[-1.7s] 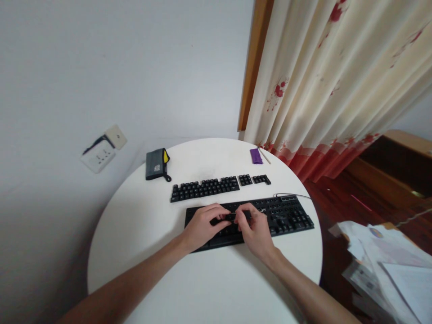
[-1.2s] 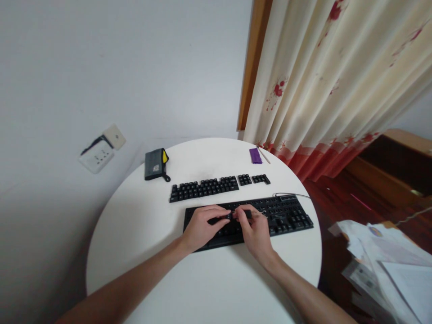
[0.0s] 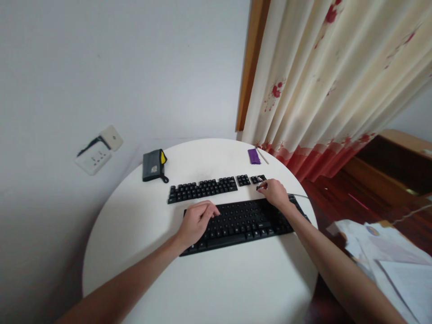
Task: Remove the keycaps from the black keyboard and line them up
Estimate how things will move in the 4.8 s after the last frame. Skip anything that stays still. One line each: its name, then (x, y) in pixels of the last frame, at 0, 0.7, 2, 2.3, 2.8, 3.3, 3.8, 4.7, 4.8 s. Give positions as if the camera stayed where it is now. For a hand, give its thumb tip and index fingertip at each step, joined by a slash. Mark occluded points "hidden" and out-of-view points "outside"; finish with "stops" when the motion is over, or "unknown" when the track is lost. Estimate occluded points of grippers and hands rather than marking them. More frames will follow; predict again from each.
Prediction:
wire keycap puller: (263, 185) (261, 183) (313, 203) (308, 206) (306, 204) (310, 201) (273, 204) (241, 211) (242, 211)
black keycap: hidden hidden hidden hidden (298, 212) (299, 212) (257, 210) (223, 213) (224, 214)
left hand: (214, 205)/(218, 216) (214, 204)/(216, 217) (211, 202)/(214, 214) (211, 202)/(214, 215) (210, 202)/(214, 215) (210, 202)/(214, 215) (221, 212)/(224, 204) (225, 217)/(225, 213) (225, 217)/(226, 214)
right hand: (259, 190)/(260, 188) (260, 189)/(261, 188) (302, 199)/(301, 207) (300, 201)/(297, 209) (296, 202)/(296, 209) (300, 198)/(299, 209) (264, 198)/(261, 207) (231, 206)/(224, 209) (232, 206)/(225, 210)

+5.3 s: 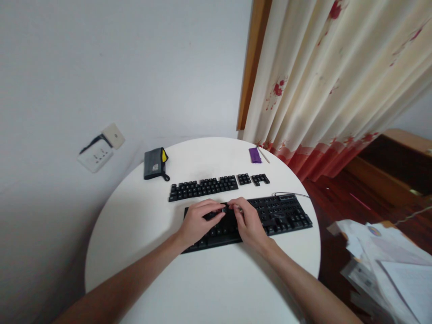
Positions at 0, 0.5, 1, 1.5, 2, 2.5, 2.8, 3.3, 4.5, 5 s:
wire keycap puller: (238, 210) (253, 199) (269, 184) (267, 182) (266, 182) (281, 175) (311, 189) (319, 202) (317, 202) (290, 203)
black keycap: (224, 210) (243, 196) (263, 187) (261, 184) stops
black keycap: hidden hidden hidden hidden hidden hidden hidden hidden (304, 210) (273, 208)
left hand: (223, 213)/(226, 209) (217, 206)/(220, 206) (214, 204)/(218, 210) (214, 205)/(218, 212) (214, 205)/(217, 214) (213, 205)/(217, 213) (213, 205)/(217, 212) (213, 204)/(216, 212) (213, 204)/(216, 211) (220, 210)/(221, 209)
right hand: (236, 208)/(226, 206) (246, 199)/(243, 197) (266, 189)/(266, 187) (266, 187)/(266, 186) (265, 185)/(264, 185) (276, 173)/(274, 179) (312, 180)/(300, 187) (308, 197)/(305, 205) (307, 198)/(304, 208) (279, 196)/(275, 206)

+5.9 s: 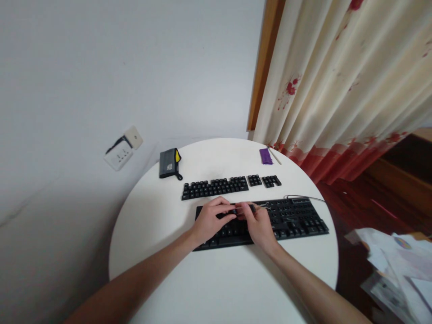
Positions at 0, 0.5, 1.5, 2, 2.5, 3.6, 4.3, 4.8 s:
wire keycap puller: (251, 208) (255, 209) (246, 218) (284, 188) (283, 186) stops
black keycap: (234, 211) (236, 213) (236, 216) (278, 190) (275, 188) stops
left hand: (235, 215)/(237, 209) (235, 215)/(238, 211) (224, 214)/(226, 213) (196, 202)/(196, 205) (191, 204)/(192, 207) stops
right hand: (242, 202)/(234, 206) (247, 202)/(240, 208) (246, 216)/(240, 213) (282, 192)/(281, 191) (280, 191)/(284, 190) stops

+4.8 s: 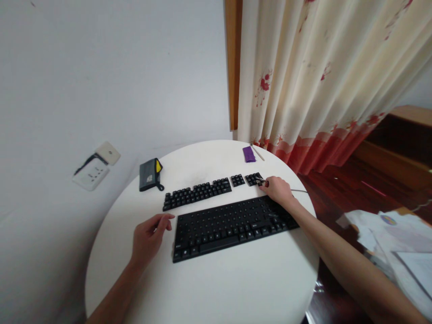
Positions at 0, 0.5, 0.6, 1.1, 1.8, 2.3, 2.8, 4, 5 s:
wire keycap puller: (265, 183) (265, 181) (265, 181) (264, 179) (231, 203) (198, 223) (205, 226) stops
wide black keycap: hidden hidden hidden hidden (179, 248) (180, 250) (180, 250) (170, 216) (169, 214)
left hand: (168, 218)/(171, 220) (168, 217)/(172, 220) (169, 217)/(172, 221) (168, 217)/(172, 220) (179, 224)/(184, 228) (185, 259)/(188, 247) (186, 253)/(189, 249) (169, 218)/(168, 217) (167, 219)/(159, 209)
right hand: (262, 187)/(267, 188) (263, 185)/(268, 187) (262, 185)/(267, 187) (261, 184)/(266, 185) (232, 189)/(226, 200) (197, 210)/(195, 223) (204, 213)/(201, 224) (204, 215)/(201, 227) (204, 214)/(202, 227)

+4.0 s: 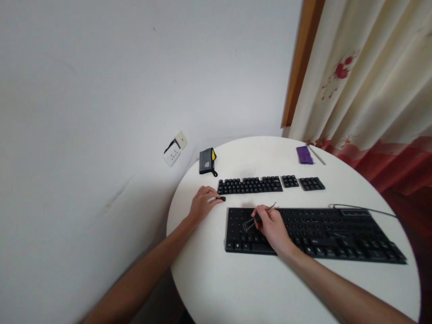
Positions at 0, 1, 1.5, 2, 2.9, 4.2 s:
wire keycap puller: (258, 219) (258, 218) (258, 217) (258, 217) (259, 218) (252, 229)
left hand: (222, 199)/(220, 198) (219, 200)/(214, 190) (219, 200)/(215, 190) (220, 200)/(215, 189) (220, 199)/(215, 190) (216, 196)/(218, 197)
right hand: (257, 205)/(252, 217) (257, 205)/(253, 217) (257, 205)/(253, 216) (257, 205)/(253, 216) (257, 205)/(253, 216) (247, 229)/(247, 235)

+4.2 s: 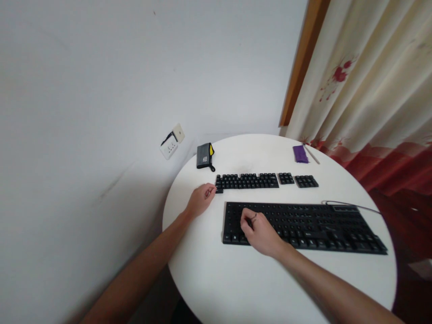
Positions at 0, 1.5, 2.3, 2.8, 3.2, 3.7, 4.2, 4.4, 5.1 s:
wire keycap puller: (249, 221) (265, 205) (266, 205) (266, 206) (265, 207) (266, 206) (263, 214) (260, 217) (253, 226)
black keycap: (242, 227) (251, 206) (226, 189) stops
left hand: (214, 190)/(215, 191) (249, 210)/(256, 208) (229, 193)/(228, 190) (227, 196)/(227, 189) (227, 195)/(226, 182) (226, 193)/(226, 181) (233, 195)/(235, 190) (243, 210)/(244, 212) (244, 213)/(245, 218)
right hand: (244, 221)/(244, 228) (256, 198)/(250, 204) (257, 196)/(251, 206) (256, 197)/(250, 207) (256, 199)/(250, 208) (257, 199)/(251, 207) (259, 206)/(259, 215) (255, 210)/(257, 221) (246, 222)/(245, 228)

